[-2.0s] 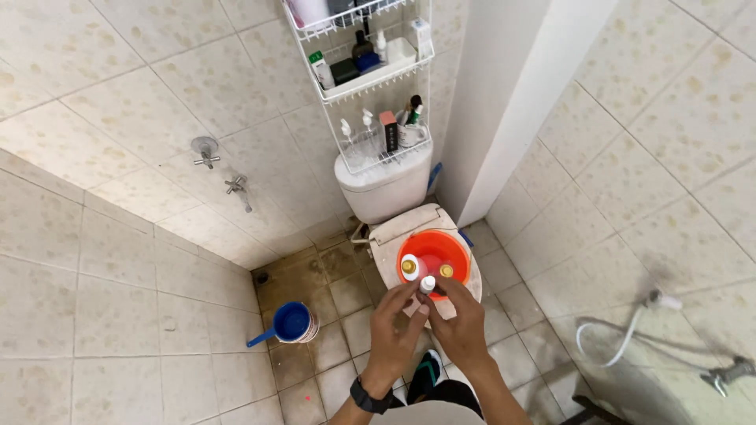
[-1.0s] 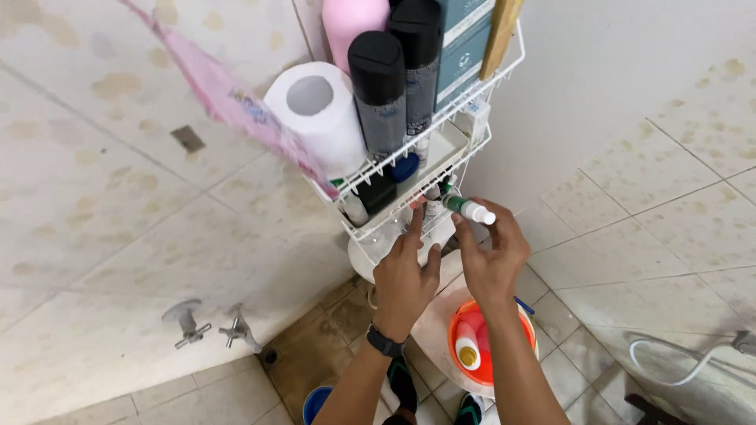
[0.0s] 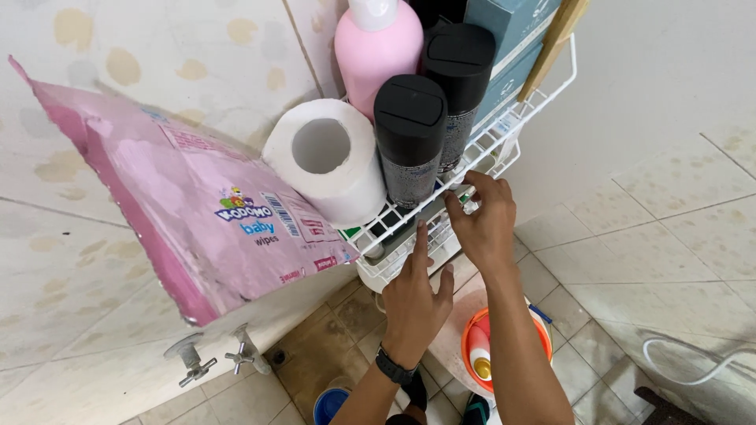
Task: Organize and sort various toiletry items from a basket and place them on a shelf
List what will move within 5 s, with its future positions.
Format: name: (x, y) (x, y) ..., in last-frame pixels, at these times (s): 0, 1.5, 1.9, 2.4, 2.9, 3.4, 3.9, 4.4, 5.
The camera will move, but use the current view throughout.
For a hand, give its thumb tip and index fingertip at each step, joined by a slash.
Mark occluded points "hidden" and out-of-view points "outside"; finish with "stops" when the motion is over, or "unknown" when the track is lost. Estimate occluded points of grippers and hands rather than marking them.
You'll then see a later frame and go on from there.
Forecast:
small green spray bottle with white cap: (463, 197) hidden (448, 181) hidden hidden hidden hidden hidden hidden
left hand: (448, 270)/(421, 224) (448, 272)/(420, 226) (469, 300)/(445, 253) outside outside outside outside outside outside
right hand: (450, 198)/(460, 181) (455, 198)/(462, 179) (489, 269)/(493, 252) outside outside outside outside outside outside

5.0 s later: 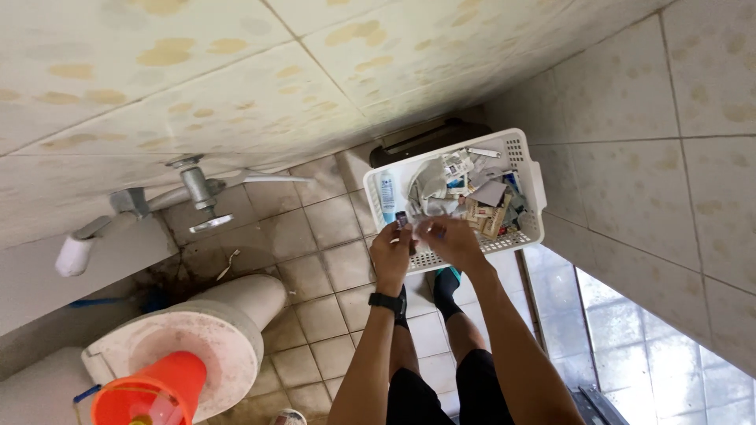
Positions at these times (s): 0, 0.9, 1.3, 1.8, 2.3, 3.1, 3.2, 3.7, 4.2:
small dark bottle with black cap: (405, 229) hidden hidden outside outside outside outside outside outside
crumpled grey-white wipe: (428, 196) (433, 277) outside outside outside outside outside outside outside
left hand: (407, 227)/(406, 225) (433, 282)/(445, 283) outside outside outside outside outside outside outside
right hand: (420, 232)/(422, 226) (447, 289)/(455, 281) outside outside outside outside outside outside outside

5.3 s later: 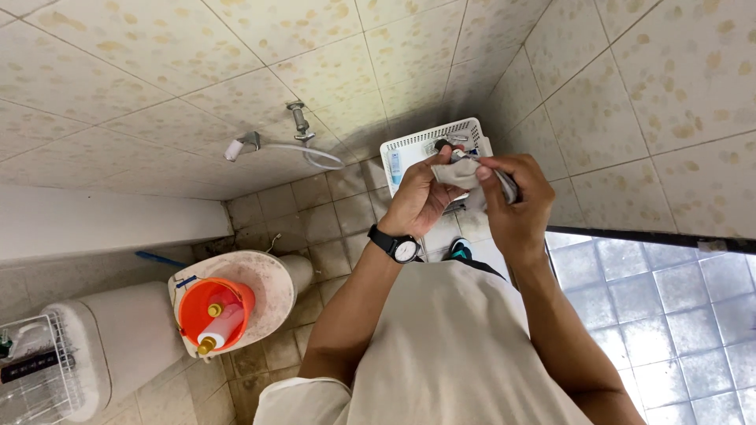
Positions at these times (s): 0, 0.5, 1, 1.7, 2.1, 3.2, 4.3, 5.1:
small dark bottle with black cap: (446, 151) (441, 173) (436, 195) (430, 224) (428, 214) (421, 184) (433, 205) (433, 171)
crumpled grey-white wipe: (462, 175) (442, 184) (473, 163) (417, 195) (422, 184) (442, 188) (428, 172) (444, 188)
left hand: (446, 149)/(459, 152) (444, 174)/(450, 161) (436, 186)/(445, 171) (433, 200)/(441, 204) (431, 182)/(442, 181) (438, 182)/(427, 169) (432, 181)/(446, 176) (427, 160)/(438, 143)
right hand: (479, 167)/(481, 161) (446, 191)/(442, 170) (485, 173)/(484, 159) (440, 190)/(445, 182) (438, 196)/(443, 185) (439, 190)/(444, 186) (450, 176)/(437, 161) (435, 198)/(447, 167)

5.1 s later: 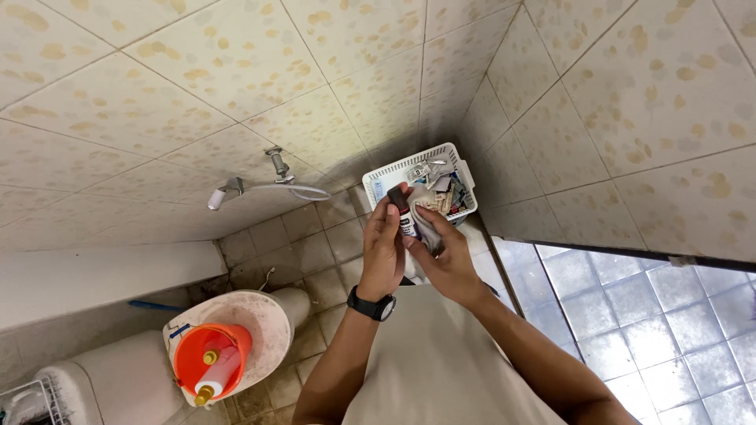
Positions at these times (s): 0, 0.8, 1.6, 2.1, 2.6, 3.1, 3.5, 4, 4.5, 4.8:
small dark bottle with black cap: (403, 214) (390, 221) (362, 237) (320, 301) outside outside outside outside outside outside
crumpled grey-white wipe: (424, 217) (432, 201) (413, 207) (405, 200) stops
left hand: (395, 204)/(405, 186) (406, 225)/(399, 213) (376, 230)/(365, 220) (319, 300)/(300, 295) outside outside outside outside outside outside
right hand: (408, 238)/(416, 208) (427, 220)/(419, 208) (402, 203)/(410, 187) (326, 312)/(312, 301) outside outside outside outside outside outside

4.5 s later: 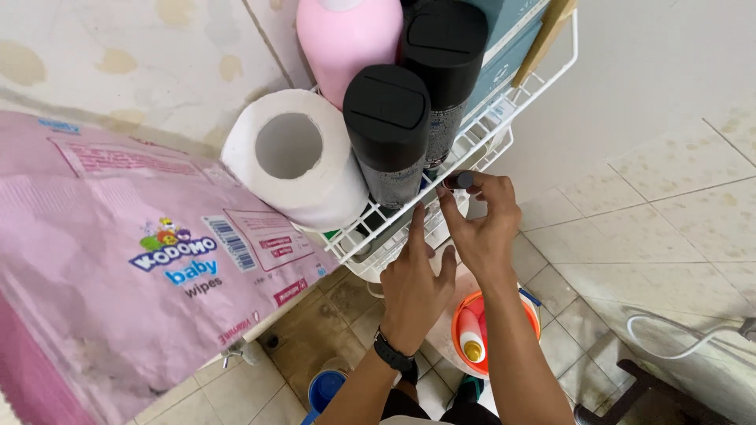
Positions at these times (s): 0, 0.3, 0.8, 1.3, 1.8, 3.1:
left hand: (449, 252)/(420, 205) (452, 253)/(413, 208) (447, 257)/(409, 211) (447, 258)/(409, 210) (447, 267)/(416, 217) outside
right hand: (441, 188)/(458, 178) (438, 192)/(452, 179) (434, 199)/(445, 186) (437, 197)/(447, 183) (437, 197)/(457, 176) outside

